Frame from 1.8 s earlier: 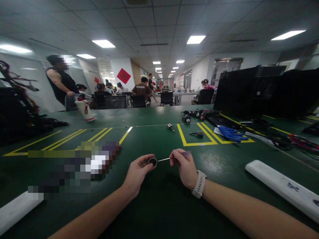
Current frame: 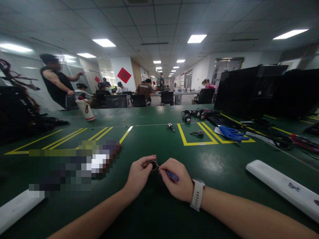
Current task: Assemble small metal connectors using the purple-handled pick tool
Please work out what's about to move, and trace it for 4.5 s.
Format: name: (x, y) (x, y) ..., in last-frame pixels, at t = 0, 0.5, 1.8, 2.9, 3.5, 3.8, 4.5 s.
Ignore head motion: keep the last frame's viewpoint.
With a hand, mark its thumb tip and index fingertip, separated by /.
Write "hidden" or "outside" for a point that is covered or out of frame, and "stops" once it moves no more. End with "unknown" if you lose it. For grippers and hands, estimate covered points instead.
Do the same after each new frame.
purple-handled pick tool: (168, 173) (168, 172) (194, 135) hidden hidden (185, 136) (174, 148)
small metal connector: (153, 165) (153, 164) (191, 139) (191, 135) stops
small metal connector: (198, 133) (198, 133) (198, 133) (197, 130) (200, 130) (180, 132) (170, 148)
left hand: (153, 164)/(158, 158) (154, 163)/(157, 156) (161, 170)/(162, 159) (161, 170)/(163, 163) (162, 169)/(164, 163) (161, 169)/(163, 162) (163, 173)/(163, 159)
right hand: (162, 172)/(159, 176) (162, 171)/(157, 170) (195, 144)/(190, 141) (196, 134)/(196, 131) (199, 133)/(200, 130) (182, 140)/(183, 136) (169, 155)/(169, 150)

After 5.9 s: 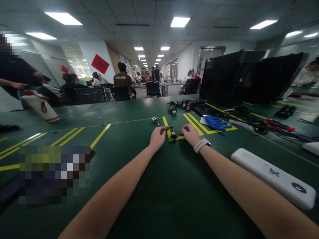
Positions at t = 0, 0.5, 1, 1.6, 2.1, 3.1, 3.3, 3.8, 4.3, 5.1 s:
purple-handled pick tool: (186, 129) (181, 131) (180, 133) (181, 131) (162, 151) (157, 171) (158, 168) (158, 169) (159, 168) (159, 164)
small metal connector: (165, 129) (165, 130) (167, 132) (135, 142) (135, 162) (138, 171) (138, 170) stops
left hand: (167, 130)/(165, 127) (163, 127)/(160, 124) (167, 124)/(164, 122) (132, 138)/(134, 138) (149, 168)/(144, 160) (147, 170)/(145, 172) (147, 170)/(145, 172) (146, 169)/(144, 173) (146, 169)/(143, 171) (144, 169)/(142, 171)
right hand: (180, 129)/(181, 128) (176, 133)/(176, 132) (177, 134)/(175, 132) (177, 129)/(177, 130) (154, 141)/(155, 154) (141, 166)/(149, 178) (142, 163)/(149, 175) (142, 162)/(150, 175) (143, 160)/(149, 173) (148, 156)/(150, 167)

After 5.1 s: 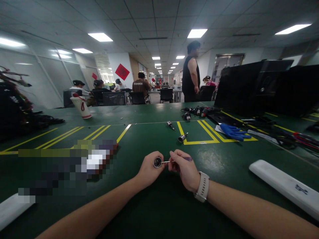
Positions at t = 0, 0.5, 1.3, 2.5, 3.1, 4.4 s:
right hand: (169, 152)/(171, 162) (169, 152)/(171, 163) (169, 151)/(171, 162) (169, 154)/(169, 165) (169, 154)/(169, 164) (170, 155)/(172, 169)

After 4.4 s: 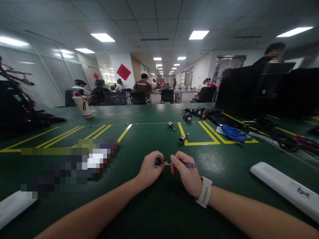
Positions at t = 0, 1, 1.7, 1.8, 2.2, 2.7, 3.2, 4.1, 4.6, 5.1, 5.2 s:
purple-handled pick tool: (183, 165) (181, 162) (180, 162) (181, 162) (181, 161) (181, 161) (182, 159) (184, 156) (171, 164) (196, 134) (203, 131)
small metal connector: (158, 161) (160, 163) (159, 163) (159, 163) (159, 162) (158, 163) (157, 160) (156, 159) (175, 147) (190, 136) (199, 132)
left hand: (165, 163)/(163, 164) (167, 165)/(165, 166) (167, 165)/(164, 165) (167, 166)/(164, 166) (167, 165)/(164, 166) (168, 165)/(165, 165) (168, 162)/(163, 163) (157, 157)/(162, 161) (164, 157)/(169, 152) (172, 164)/(172, 148) (176, 161)/(174, 146)
right hand: (172, 156)/(174, 169) (170, 154)/(172, 165) (171, 152)/(172, 163) (170, 153)/(171, 164) (172, 152)/(173, 162) (172, 152)/(173, 162) (174, 150)/(175, 160) (177, 147)/(178, 156) (161, 175)/(162, 162) (186, 136)/(190, 134) (194, 131)/(199, 130)

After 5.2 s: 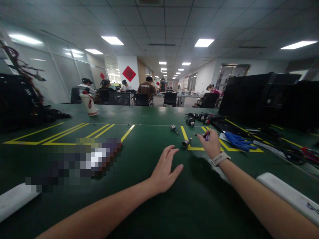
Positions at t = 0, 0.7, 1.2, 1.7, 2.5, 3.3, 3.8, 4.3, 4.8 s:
purple-handled pick tool: (207, 136) (199, 139) (191, 141) (193, 169) (190, 176) (188, 175) (188, 175) (187, 173) (188, 172)
small metal connector: (186, 143) (183, 150) (163, 164) (165, 170) (164, 169) (164, 168) (165, 167) (164, 164) (165, 163)
left hand: (181, 164)/(178, 149) (185, 154)/(183, 150) (165, 166)/(166, 162) (169, 170)/(169, 171) (169, 171)/(167, 171) (170, 169)/(167, 167) (169, 170)/(169, 166) (169, 170)/(173, 159) (171, 170)/(174, 158)
right hand: (199, 135)/(203, 134) (200, 140)/(203, 138) (186, 136)/(182, 142) (184, 170)/(183, 170) (180, 174)/(181, 176) (179, 174)/(179, 177) (179, 175)/(179, 177) (179, 172)/(179, 175) (179, 172)/(180, 174)

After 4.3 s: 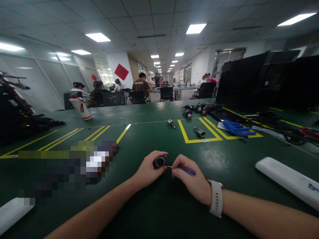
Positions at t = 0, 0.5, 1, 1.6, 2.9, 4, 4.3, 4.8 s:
left hand: (166, 168)/(168, 155) (167, 167)/(170, 155) (161, 163)/(167, 150) (159, 164)/(166, 148) (159, 161)/(164, 148) (161, 165)/(165, 150) (162, 165)/(165, 150) (163, 163)/(166, 152)
right hand: (174, 170)/(175, 172) (174, 169)/(175, 172) (175, 168)/(174, 171) (173, 167)/(172, 168) (172, 165)/(170, 166) stops

